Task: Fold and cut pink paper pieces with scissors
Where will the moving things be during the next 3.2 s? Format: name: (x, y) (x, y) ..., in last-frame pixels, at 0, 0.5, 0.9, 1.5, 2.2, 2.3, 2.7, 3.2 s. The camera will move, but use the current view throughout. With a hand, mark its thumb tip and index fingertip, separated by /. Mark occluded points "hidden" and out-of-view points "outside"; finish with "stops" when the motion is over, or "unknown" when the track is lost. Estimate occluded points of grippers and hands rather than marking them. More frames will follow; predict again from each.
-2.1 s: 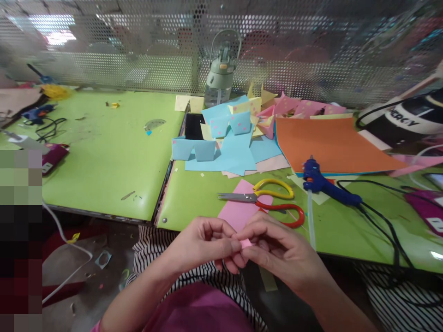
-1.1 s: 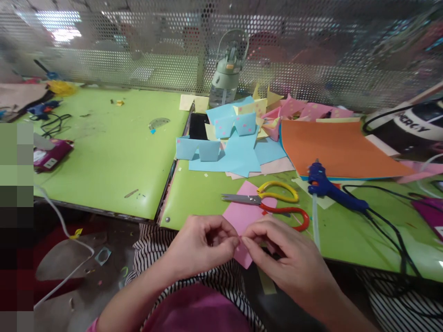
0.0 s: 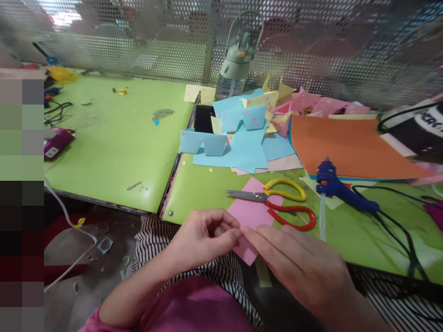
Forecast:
small pink paper piece: (242, 231) (245, 229) (250, 229) (249, 232) (248, 240) (250, 242) (251, 236) (247, 239)
left hand: (242, 231)/(240, 234) (235, 235)/(240, 237) (246, 235)/(248, 232) (254, 232)/(243, 232) (251, 244)/(243, 241) (251, 242)/(243, 241) (247, 238)/(244, 239) (242, 239)/(244, 238)
right hand: (264, 242)/(243, 230) (250, 228)/(249, 231) (255, 221)/(258, 232) (252, 233)/(252, 224) (251, 242)/(248, 238) (251, 242)/(247, 239) (253, 235)/(251, 239) (254, 239)/(251, 244)

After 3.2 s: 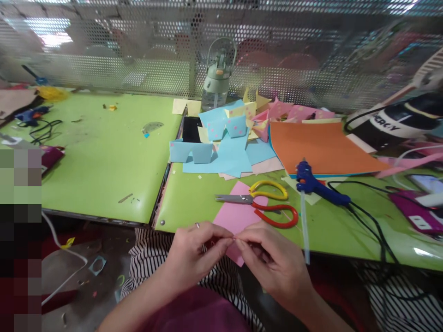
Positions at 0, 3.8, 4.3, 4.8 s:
small pink paper piece: (234, 239) (222, 201) (218, 199) (223, 208)
scissors with red and yellow handles: (253, 200) hidden hidden (301, 218)
left hand: (229, 239)/(231, 238) (218, 196)/(216, 203) (216, 196)/(212, 202) (223, 206)/(216, 210)

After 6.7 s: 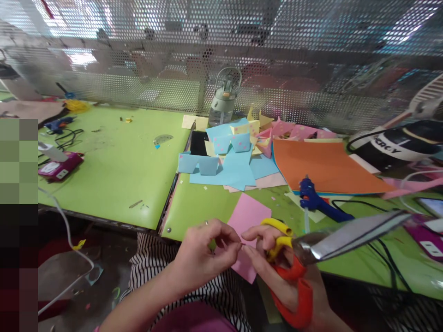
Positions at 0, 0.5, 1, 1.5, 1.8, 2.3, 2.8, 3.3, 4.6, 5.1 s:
small pink paper piece: (242, 243) (240, 242) (245, 239) (227, 222) (228, 227) (227, 228) (228, 229) (225, 220) (239, 235) (241, 217)
scissors with red and yellow handles: (303, 251) (262, 254) (299, 230) (266, 247) (263, 251) (263, 252) (265, 255) (271, 243) (280, 220) (299, 215)
left hand: (237, 245)/(237, 244) (236, 246)/(239, 240) (248, 239)/(240, 241) (227, 221)/(222, 224) (229, 227)/(224, 227) (227, 227)/(223, 227) (229, 228)/(223, 229) (224, 215)/(220, 221) (241, 233)/(234, 235) (248, 213)/(239, 218)
right hand: (246, 240)/(260, 251) (245, 249)/(257, 251) (244, 231)/(267, 244) (262, 280)/(266, 254) (259, 284)/(262, 252) (262, 287)/(262, 256) (262, 288)/(273, 272) (269, 271)/(275, 261) (237, 233)/(256, 234) (270, 228)/(286, 229)

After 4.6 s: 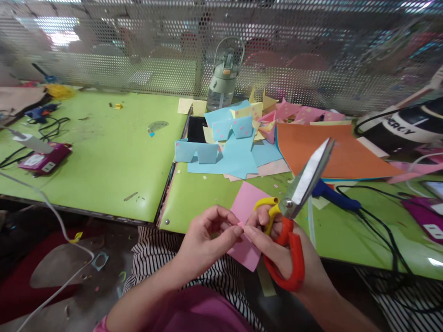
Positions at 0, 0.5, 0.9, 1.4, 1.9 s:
small pink paper piece: (242, 226) (244, 207) (253, 202) (258, 187) hidden
scissors with red and yellow handles: (288, 210) (306, 203) (308, 210) (326, 202) (291, 169)
left hand: (244, 225)/(237, 226) (251, 203)/(242, 208) (255, 201)/(253, 201) (256, 184)/(255, 185) (254, 176)/(256, 177)
right hand: (240, 224)/(260, 225) (275, 217)/(291, 217) (284, 223)/(297, 223) (297, 211)/(309, 216) (289, 182)/(306, 182)

